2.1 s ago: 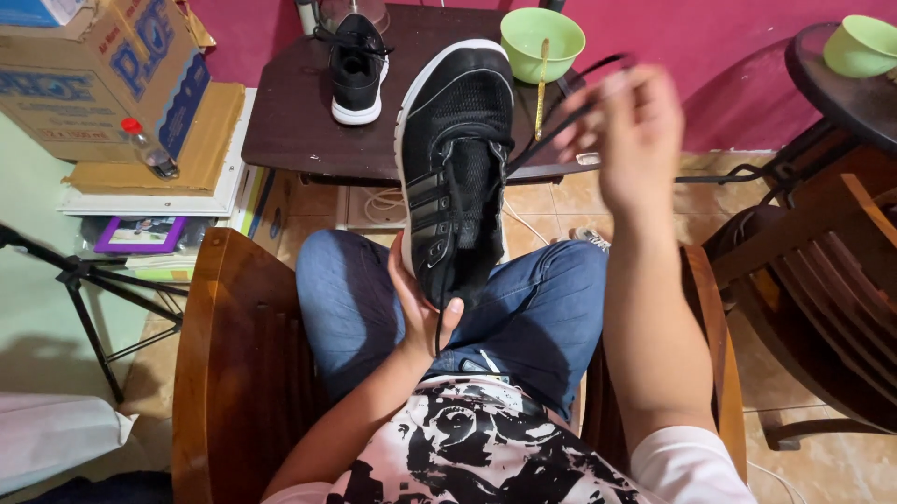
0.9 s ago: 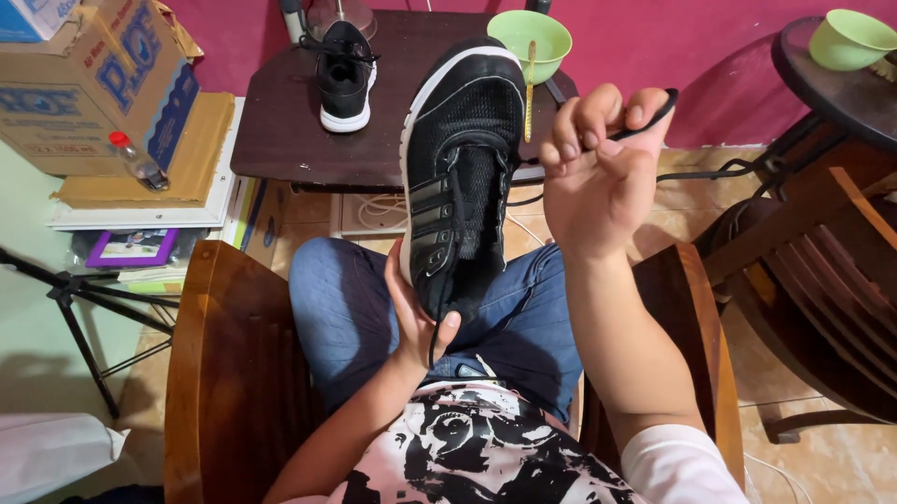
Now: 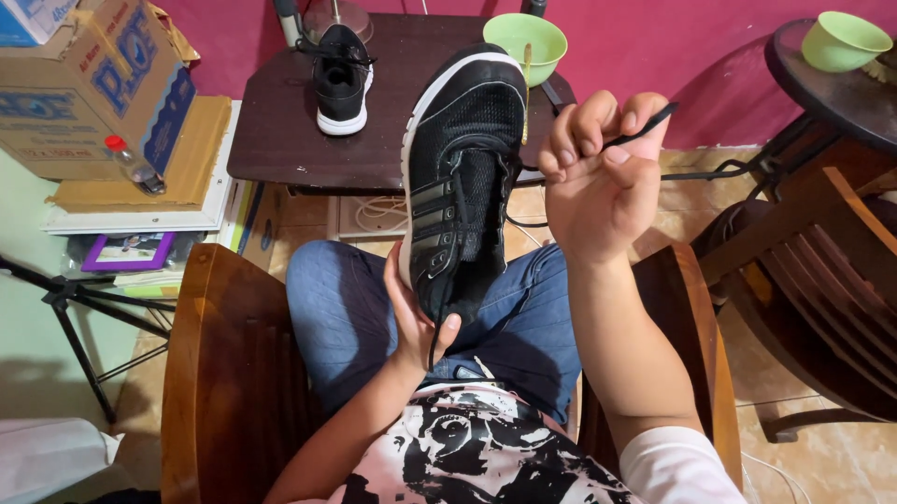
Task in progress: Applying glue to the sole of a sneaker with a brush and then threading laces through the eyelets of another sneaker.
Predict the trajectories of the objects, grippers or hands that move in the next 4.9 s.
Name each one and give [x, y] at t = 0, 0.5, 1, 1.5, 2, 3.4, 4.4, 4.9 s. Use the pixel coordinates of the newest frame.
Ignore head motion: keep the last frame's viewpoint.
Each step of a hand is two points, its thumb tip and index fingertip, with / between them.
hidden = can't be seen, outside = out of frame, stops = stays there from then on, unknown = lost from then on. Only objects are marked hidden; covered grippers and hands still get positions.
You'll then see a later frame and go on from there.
black shoelace: [641, 130] [637, 129] [607, 177] [594, 228] [596, 206] [605, 211] [596, 192] [582, 215]
left hand: [455, 316]/[399, 242] [456, 315]/[401, 244] [469, 319]/[401, 241] [457, 314]/[389, 239] [460, 313]/[392, 238] [468, 321]/[397, 239] [478, 301]/[395, 236] [475, 303]/[393, 236]
right hand: [604, 156]/[625, 137] [600, 154]/[620, 134] [532, 147]/[538, 143] [578, 164]/[540, 145] [527, 192]/[531, 176] [535, 170]/[535, 158] [534, 160]/[543, 146] [512, 184]/[549, 132]

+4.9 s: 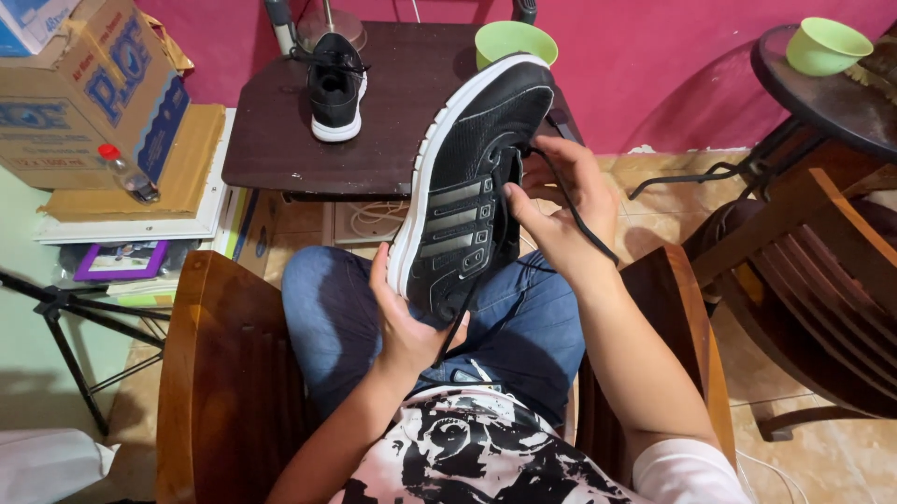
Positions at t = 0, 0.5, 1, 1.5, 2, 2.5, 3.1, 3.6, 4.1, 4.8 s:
black sneaker with gray stripes: [468, 186] [471, 189] [471, 186] [470, 187] [460, 183] [467, 193] [459, 190] [425, 166] [413, 166] [356, 157]
black shoelace: [576, 217] [569, 220] [558, 229] [562, 224] [554, 212] [565, 199] [566, 208] [506, 214] [486, 182] [439, 178]
left hand: [472, 306]/[389, 241] [471, 306]/[392, 241] [468, 302]/[390, 238] [467, 297]/[396, 236] [464, 293]/[388, 235] [454, 292]/[386, 230] [454, 286]/[385, 230] [439, 276]/[361, 234] [443, 278]/[356, 238] [403, 257]/[321, 244]
right hand: [507, 188]/[542, 136] [519, 185]/[529, 159] [516, 174]/[518, 173] [514, 178]/[517, 173] [505, 179]/[511, 168] [510, 191]/[522, 186] [504, 164]/[513, 169] [482, 197]/[487, 189] [460, 225]/[467, 221] [416, 330]/[420, 334]

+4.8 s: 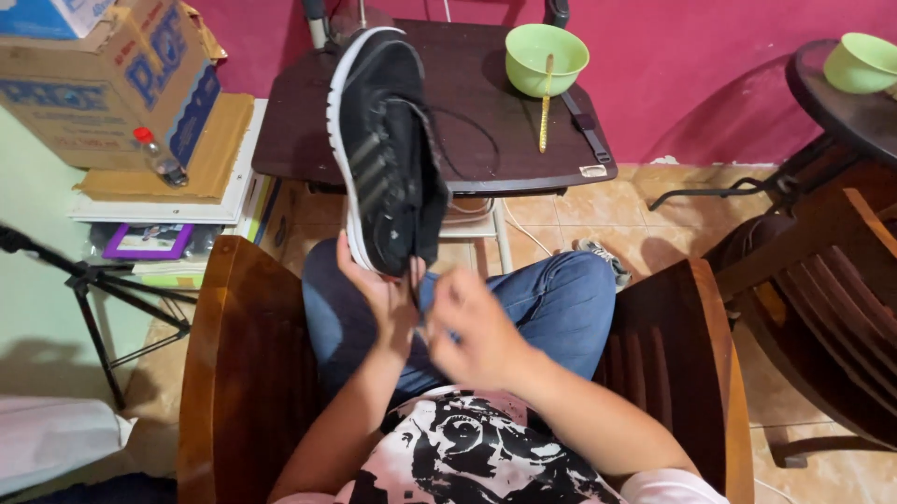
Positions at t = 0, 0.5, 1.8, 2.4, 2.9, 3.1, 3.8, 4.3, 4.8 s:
black sneaker with gray stripes: [385, 150] [279, 99] hidden hidden hidden outside [378, 25] [422, 70] [465, 176]
black shoelace: [469, 175] [399, 261] [415, 198] [415, 225] [366, 214] [337, 203] [415, 282] [431, 244] [526, 314]
left hand: [425, 252]/[346, 233] [351, 219]/[269, 203] unknown
right hand: [436, 324]/[440, 328] [442, 360]/[448, 359] [435, 309]/[431, 312] [419, 342]/[416, 335] [451, 410]/[450, 409] [441, 390]/[440, 385] outside [532, 497]/[525, 499] [554, 280]/[560, 298]

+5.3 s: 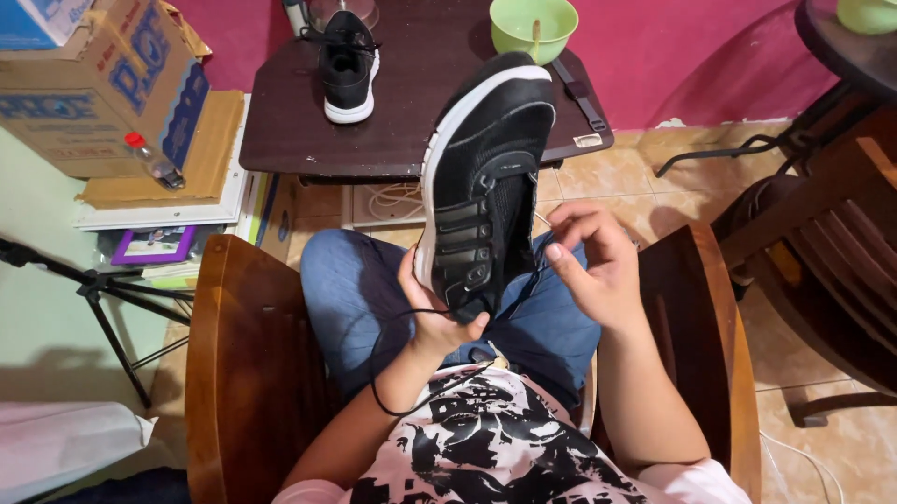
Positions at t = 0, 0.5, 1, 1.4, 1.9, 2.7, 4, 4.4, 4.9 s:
black sneaker with gray stripes: [484, 185] [460, 185] [315, 136] [390, 149] [427, 167] [506, 200] [509, 209] [501, 204] [501, 215]
black shoelace: [533, 280] [567, 231] [567, 229] [622, 188] [541, 215] [622, 243] [619, 230] [614, 236] [593, 236]
left hand: [497, 319]/[416, 248] [466, 301]/[395, 240] [342, 260]/[302, 215] [341, 256]/[335, 203] [354, 259]/[361, 211] [434, 299]/[408, 207] [456, 305]/[397, 222] [451, 303]/[396, 215] [454, 299]/[409, 221]
right hand: [550, 248]/[570, 258] [592, 258]/[581, 272] [785, 319]/[756, 342] [797, 189]/[789, 188] [702, 191]/[633, 218] [564, 230]/[571, 221] [562, 224]/[568, 216] [559, 223]/[579, 210] [541, 218]/[557, 219]

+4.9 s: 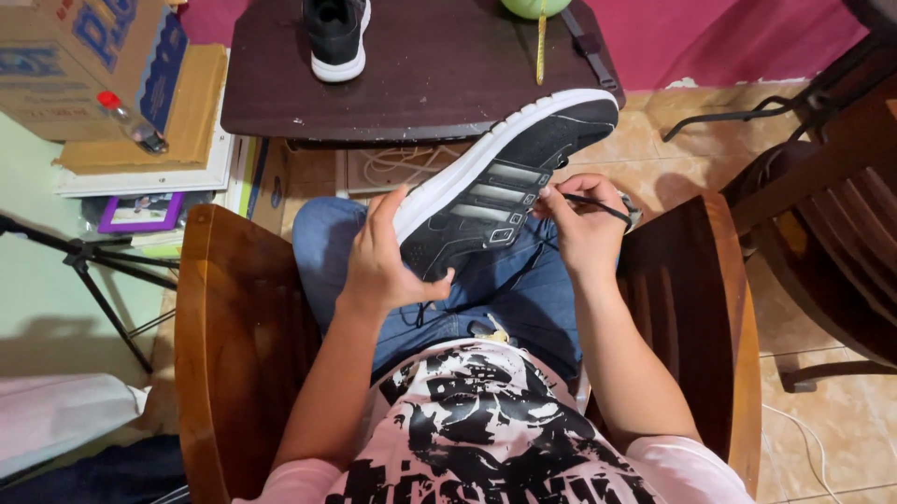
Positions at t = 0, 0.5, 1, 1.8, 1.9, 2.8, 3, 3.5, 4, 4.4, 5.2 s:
black sneaker with gray stripes: [502, 182] [490, 176] [491, 184] [496, 193] [498, 191] [487, 175] [503, 187] [400, 128] [267, 112] [335, 115] [486, 183]
black shoelace: [600, 206] [578, 204] [568, 218] [575, 234] [574, 233] [526, 244] [533, 251] [470, 213] [403, 212] [432, 267] [526, 191]
left hand: [450, 272]/[402, 189] [456, 264]/[405, 188] [464, 268]/[414, 199] [466, 272]/[426, 207] [465, 272]/[426, 207] [461, 264]/[407, 199] [470, 271]/[419, 205] [408, 221]/[334, 188] [308, 191]/[233, 189] [367, 233]/[298, 185] [471, 280]/[387, 227]
right hand: [545, 186]/[562, 187] [522, 192]/[551, 175] [518, 189]/[536, 181] [528, 197]/[549, 194] [527, 198]/[548, 194] [525, 193]/[528, 177] [540, 194]/[543, 181] [483, 290]/[488, 288] [596, 447]/[587, 443] [488, 276]/[487, 265] [517, 218]/[530, 206]

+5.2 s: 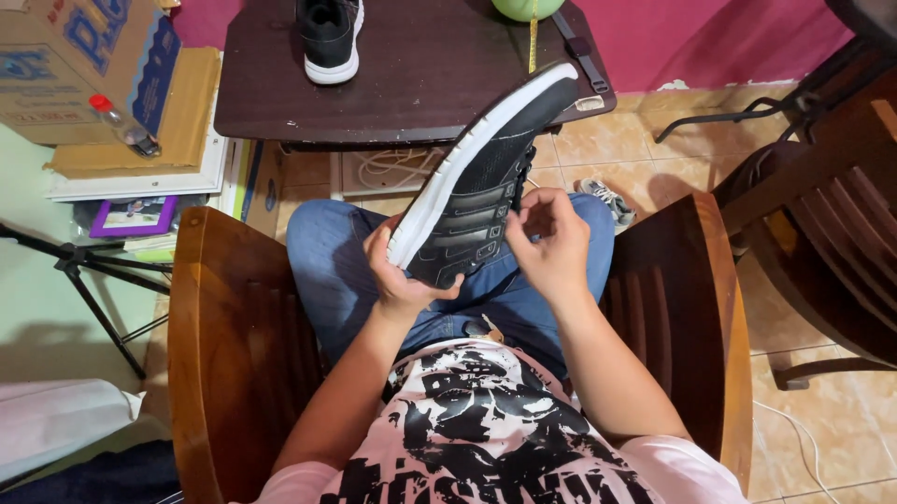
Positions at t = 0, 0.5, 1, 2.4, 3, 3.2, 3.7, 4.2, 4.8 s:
black sneaker with gray stripes: [479, 182] [448, 144] [435, 132] [461, 196] [472, 202] [474, 203] [475, 201] [475, 199] [482, 204]
black shoelace: [520, 189] [512, 174] [483, 208] [585, 184] [580, 182] [581, 182] [582, 195] [590, 194] [577, 197]
left hand: [466, 278]/[382, 226] [464, 252]/[383, 209] [449, 245]/[350, 199] [413, 264]/[382, 179] [425, 272]/[396, 181] [427, 271]/[399, 181] [427, 270]/[397, 182] [426, 269]/[396, 182] [444, 275]/[409, 189]
right hand: [511, 216]/[524, 205] [524, 204]/[522, 186] [464, 249]/[461, 258] [554, 189]/[558, 176] [536, 193]/[545, 181] [535, 194]/[544, 181] [530, 192]/[540, 191] [541, 187]/[553, 185] [530, 191]/[548, 189]

